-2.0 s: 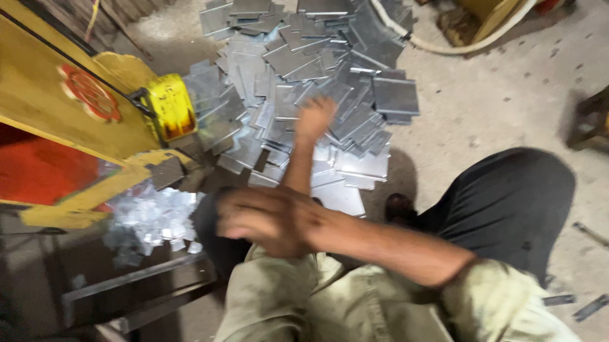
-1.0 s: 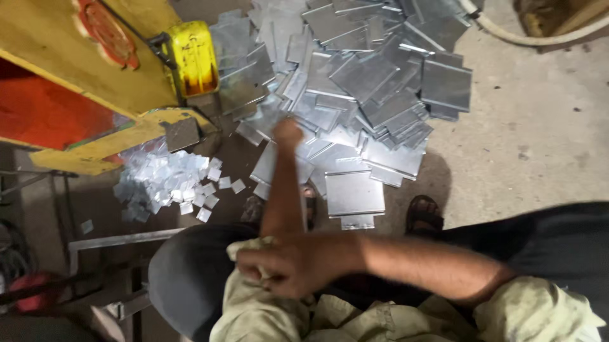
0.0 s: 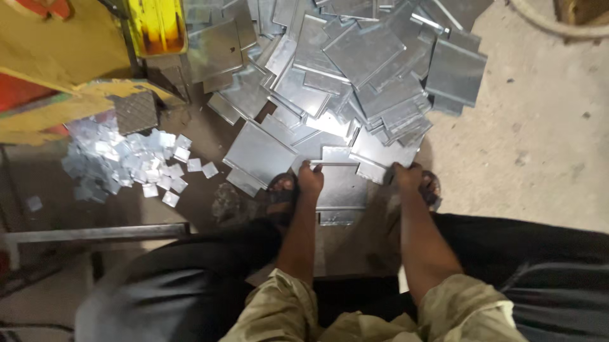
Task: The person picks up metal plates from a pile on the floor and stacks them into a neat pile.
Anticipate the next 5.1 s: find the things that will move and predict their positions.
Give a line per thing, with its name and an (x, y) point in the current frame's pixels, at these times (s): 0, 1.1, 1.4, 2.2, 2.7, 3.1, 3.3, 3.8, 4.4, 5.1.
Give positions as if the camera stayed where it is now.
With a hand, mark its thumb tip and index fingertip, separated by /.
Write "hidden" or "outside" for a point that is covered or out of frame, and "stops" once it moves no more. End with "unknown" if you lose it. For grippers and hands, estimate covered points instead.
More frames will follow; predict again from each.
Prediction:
flanged metal plate: (339, 187) (332, 190) (329, 178) (301, 133) (318, 117) (413, 121) (443, 118) (416, 102) (350, 116) hidden
stack of metal plates: (259, 157) (259, 157) (259, 157) (268, 145) (271, 132) (355, 98) (390, 92) (355, 107) (346, 108) (366, 48)
left hand: (320, 163)/(310, 162) (306, 152)/(305, 148) (292, 152)/(298, 157) (256, 141)/(241, 134) (255, 121)/(250, 117) (330, 81)/(342, 76) (363, 79)/(368, 82) (322, 105)/(323, 71) (328, 80)/(324, 62) (345, 76)/(329, 55)
right hand: (393, 159)/(410, 157) (356, 192)/(351, 186) (348, 172)/(350, 171) (316, 128)/(325, 118) (338, 113)/(342, 100) (433, 103)/(448, 113) (455, 111)/(469, 119) (416, 89)/(427, 86) (342, 96)/(346, 93) (375, 68)/(398, 46)

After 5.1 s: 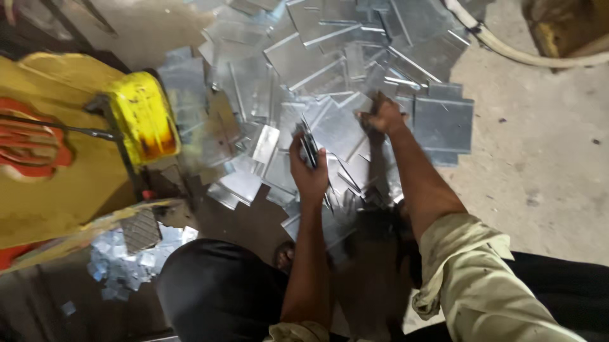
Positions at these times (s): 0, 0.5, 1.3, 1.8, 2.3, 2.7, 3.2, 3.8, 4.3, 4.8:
stack of metal plates: (316, 160) (308, 185) (301, 197) (303, 172) (306, 165) (308, 167) (286, 173) (302, 179) stops
flanged metal plate: (341, 131) (373, 153) (354, 162) hidden hidden hidden hidden hidden hidden hidden
dark grey flanged metal plate: (443, 125) (443, 125) (443, 125) (443, 125) (446, 127) (450, 127) (461, 114) (312, 185) hidden hidden
flanged metal plate: hidden hidden hidden (377, 109) (377, 109) (377, 109) (377, 109) (377, 109) (382, 108) (364, 142)
left hand: (320, 151)/(301, 134) (300, 161)/(291, 145) (279, 170)/(268, 151) (294, 154)/(278, 135) (292, 149)/(287, 136) (296, 149)/(289, 134) (288, 146)/(281, 134) (288, 143)/(277, 129) (298, 145)/(291, 134) (298, 144)/(293, 133)
right hand: (360, 115)/(380, 88) (395, 148)/(394, 140) (369, 146)/(378, 139) (348, 155)/(347, 154) (445, 139)/(479, 134) (465, 148)/(488, 159) (477, 142)/(484, 126) (335, 207)/(331, 188) (414, 120)/(415, 123) (378, 184)/(385, 180)

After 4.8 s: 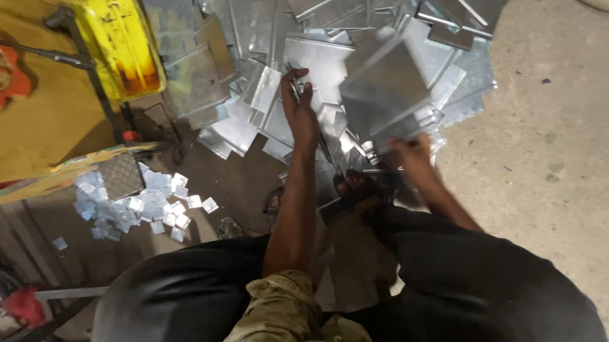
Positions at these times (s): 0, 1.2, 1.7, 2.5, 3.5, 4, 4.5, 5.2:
stack of metal plates: (316, 123) (319, 130) (316, 126) (325, 137) (313, 122) (316, 118) (324, 125) (322, 117)
flanged metal plate: hidden (380, 114) (380, 133) (333, 168) hidden hidden hidden hidden
flanged metal plate: hidden hidden hidden (389, 77) (389, 77) (376, 66) (405, 76) (416, 81)
left hand: (310, 86)/(305, 73) (308, 84)/(307, 78) (298, 86)/(308, 82) (318, 108)/(307, 91) (314, 113)/(301, 85) (313, 109)/(300, 80) (317, 110)/(307, 80) (317, 106)/(306, 79)
right hand: (392, 140)/(400, 136) (402, 111)/(414, 93) (400, 124)/(411, 108) (354, 185)/(347, 148) (394, 42)/(397, 36) (367, 22)/(374, 33) (436, 123)/(429, 131) (458, 83)/(461, 80)

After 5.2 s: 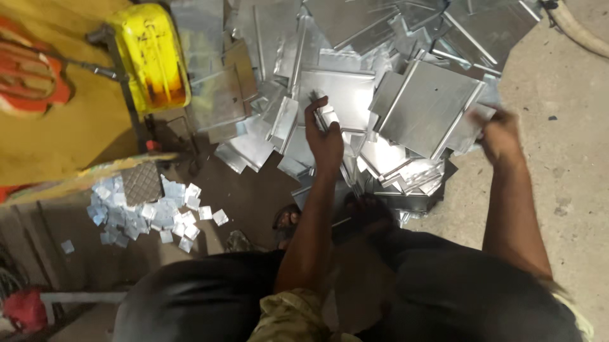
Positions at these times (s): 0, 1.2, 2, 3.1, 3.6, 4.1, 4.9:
stack of metal plates: (338, 138) (339, 141) (346, 147) (294, 148) (294, 155) (292, 153) (295, 158)
flanged metal plate: hidden (433, 110) (359, 139) hidden hidden hidden hidden
shiny flanged metal plate: (338, 97) (338, 97) (338, 97) (322, 102) (320, 101) (315, 101) (298, 154)
left hand: (333, 128)/(326, 102) (336, 113)/(326, 101) (335, 111)/(330, 102) (291, 135)/(275, 117) (285, 141)/(271, 127) (285, 147)/(275, 133) (276, 135)/(272, 129)
right hand: (468, 114)/(471, 111) (457, 124)/(467, 119) (370, 158)/(378, 157) (357, 114)/(358, 111) (339, 104)/(358, 101) (337, 102)/(353, 103) (301, 145)/(309, 139)

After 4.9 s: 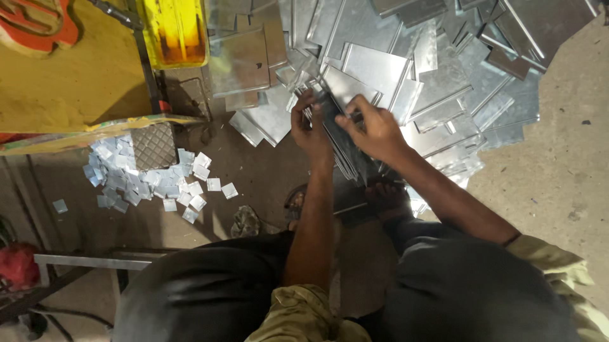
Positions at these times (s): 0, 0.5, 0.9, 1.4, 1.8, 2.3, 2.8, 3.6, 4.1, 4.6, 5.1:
stack of metal plates: (335, 133) (343, 129) (345, 125) (335, 134) (340, 129) (425, 134) (529, 234) (533, 287) (557, 296) (574, 260) (574, 260)
left hand: (318, 106)/(313, 98) (299, 116)/(285, 94) (285, 70)/(320, 60) (290, 82)/(318, 78) (284, 71)/(301, 88) (398, 75)/(371, 70) (516, 200)/(513, 183) (531, 255)/(534, 242) (510, 260)/(547, 242) (499, 221)/(526, 213) (360, 118)/(346, 101)
right hand: (344, 119)/(351, 113) (359, 183)/(365, 139) (356, 172)/(360, 141) (354, 182)/(354, 146) (360, 171)/(366, 153) (474, 157)/(480, 142) (580, 263)/(569, 269) (540, 320)/(525, 317) (515, 321)/(564, 335) (537, 290)/(563, 293) (483, 188)/(490, 164)

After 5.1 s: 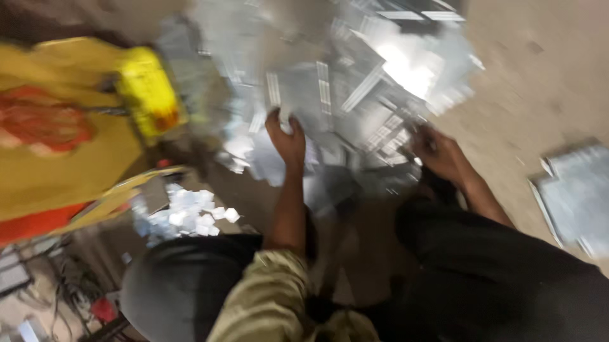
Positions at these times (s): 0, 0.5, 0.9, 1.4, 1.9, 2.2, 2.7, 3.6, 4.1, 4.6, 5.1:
flanged metal plates: (300, 93) (287, 153) (287, 159) (270, 172) (274, 186) (258, 165) (266, 139) (256, 132) stops
shiny flanged metal plate: (297, 95) (297, 95) (297, 95) (297, 95) (300, 102) (303, 117) hidden hidden hidden hidden hidden
flanged metal plate: hidden hidden hidden hidden hidden (280, 60) (306, 92) hidden hidden hidden hidden
flanged metal plate: hidden hidden hidden hidden hidden hidden hidden (260, 68) (267, 74) (251, 123) hidden
left hand: (295, 119)/(278, 110) (255, 152)/(247, 163) (246, 157)/(247, 163) (243, 151)/(244, 152) (233, 168)/(235, 165) (207, 148)/(212, 140) (211, 119)/(213, 105) (230, 127)/(208, 121) (235, 129)/(220, 120) (232, 126)/(219, 117) (228, 120)/(219, 116)
right hand: (411, 149)/(416, 126) (349, 141)/(350, 119) (305, 150)/(309, 138) (299, 169)/(299, 146) (330, 98)/(348, 81) (342, 116)/(345, 115) (335, 118)/(344, 116) (292, 145)/(292, 134) (307, 82)/(318, 80) (300, 144)/(296, 131) (307, 134)/(301, 120)

